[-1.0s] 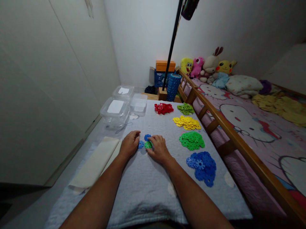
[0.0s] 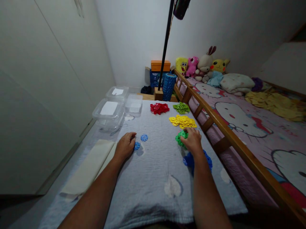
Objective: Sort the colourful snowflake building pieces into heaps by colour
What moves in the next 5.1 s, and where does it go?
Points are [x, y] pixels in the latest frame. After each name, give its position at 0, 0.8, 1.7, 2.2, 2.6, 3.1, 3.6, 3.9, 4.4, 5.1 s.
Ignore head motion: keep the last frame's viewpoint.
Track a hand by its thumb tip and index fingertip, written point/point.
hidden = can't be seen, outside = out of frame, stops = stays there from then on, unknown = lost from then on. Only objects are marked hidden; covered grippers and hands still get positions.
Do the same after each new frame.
blue snowflake piece: [144, 137] [144, 137] [193, 146] [204, 158] hidden hidden hidden hidden hidden hidden
blue snowflake piece: [137, 146] [137, 146] [137, 146] [137, 146] [137, 146] [135, 146] [140, 149] [144, 151] [205, 156] hidden
right hand: [182, 136]/[183, 131] [153, 143]/[150, 137] [192, 149]/[188, 142] [202, 160]/[199, 152] [194, 153]/[192, 147] [134, 151]/[137, 144] [140, 153]/[141, 146] [144, 155]/[145, 148] [204, 157]/[202, 151] [176, 156]/[174, 150]

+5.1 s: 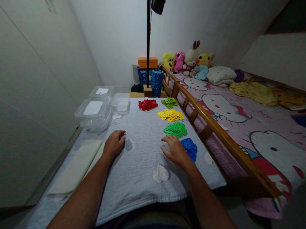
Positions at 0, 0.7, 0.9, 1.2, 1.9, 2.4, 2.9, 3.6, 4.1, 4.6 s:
clear hinged plastic box with white label: [93, 111] [93, 111] [93, 111] [94, 111] [97, 112] [139, 131] [139, 130] [139, 137] [141, 139] [143, 141]
left hand: [124, 136]/[125, 133] [126, 134]/[127, 129] [114, 121]/[101, 110] [108, 115]/[89, 106] [110, 118]/[95, 111] [145, 141]/[135, 131] [143, 139]/[135, 132] [114, 140]/[122, 141] [121, 150]/[125, 150] [133, 157]/[130, 149]
right hand: [163, 146]/[160, 141] [139, 145]/[138, 142] [139, 145]/[139, 142] [139, 145]/[139, 142] [139, 145]/[138, 142] [150, 132]/[148, 128] unknown

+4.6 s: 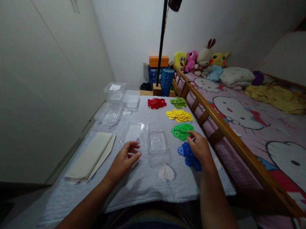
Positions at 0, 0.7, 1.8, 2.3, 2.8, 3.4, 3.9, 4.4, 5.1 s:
blue snowflake piece: hidden [197, 149] [162, 147] [162, 147] [162, 147] [162, 147] [162, 147] [162, 147] hidden
blue snowflake piece: hidden hidden hidden [195, 148] [167, 141] [161, 146] stops
blue snowflake piece: hidden hidden hidden hidden hidden hidden [199, 150] [186, 143] [163, 151]
left hand: [141, 153]/[138, 145] [152, 151]/[153, 150] [151, 148]/[152, 145] [150, 147]/[151, 146] [149, 146]/[148, 139] [150, 144]/[147, 137] stops
right hand: [187, 137]/[185, 133] [194, 150]/[194, 145] [179, 143]/[178, 137] [193, 150]/[194, 145] [167, 146]/[165, 138] [181, 144]/[181, 139] [196, 150]/[197, 148] [187, 142]/[188, 142] [181, 141]/[179, 140]

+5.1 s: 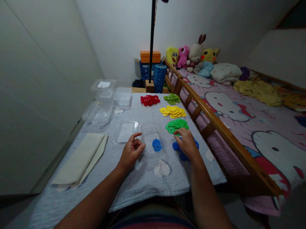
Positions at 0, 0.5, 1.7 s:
blue snowflake piece: hidden [192, 141] [150, 146]
right hand: [176, 136]/[173, 136] [190, 142]/[190, 140] [181, 143]/[179, 140]

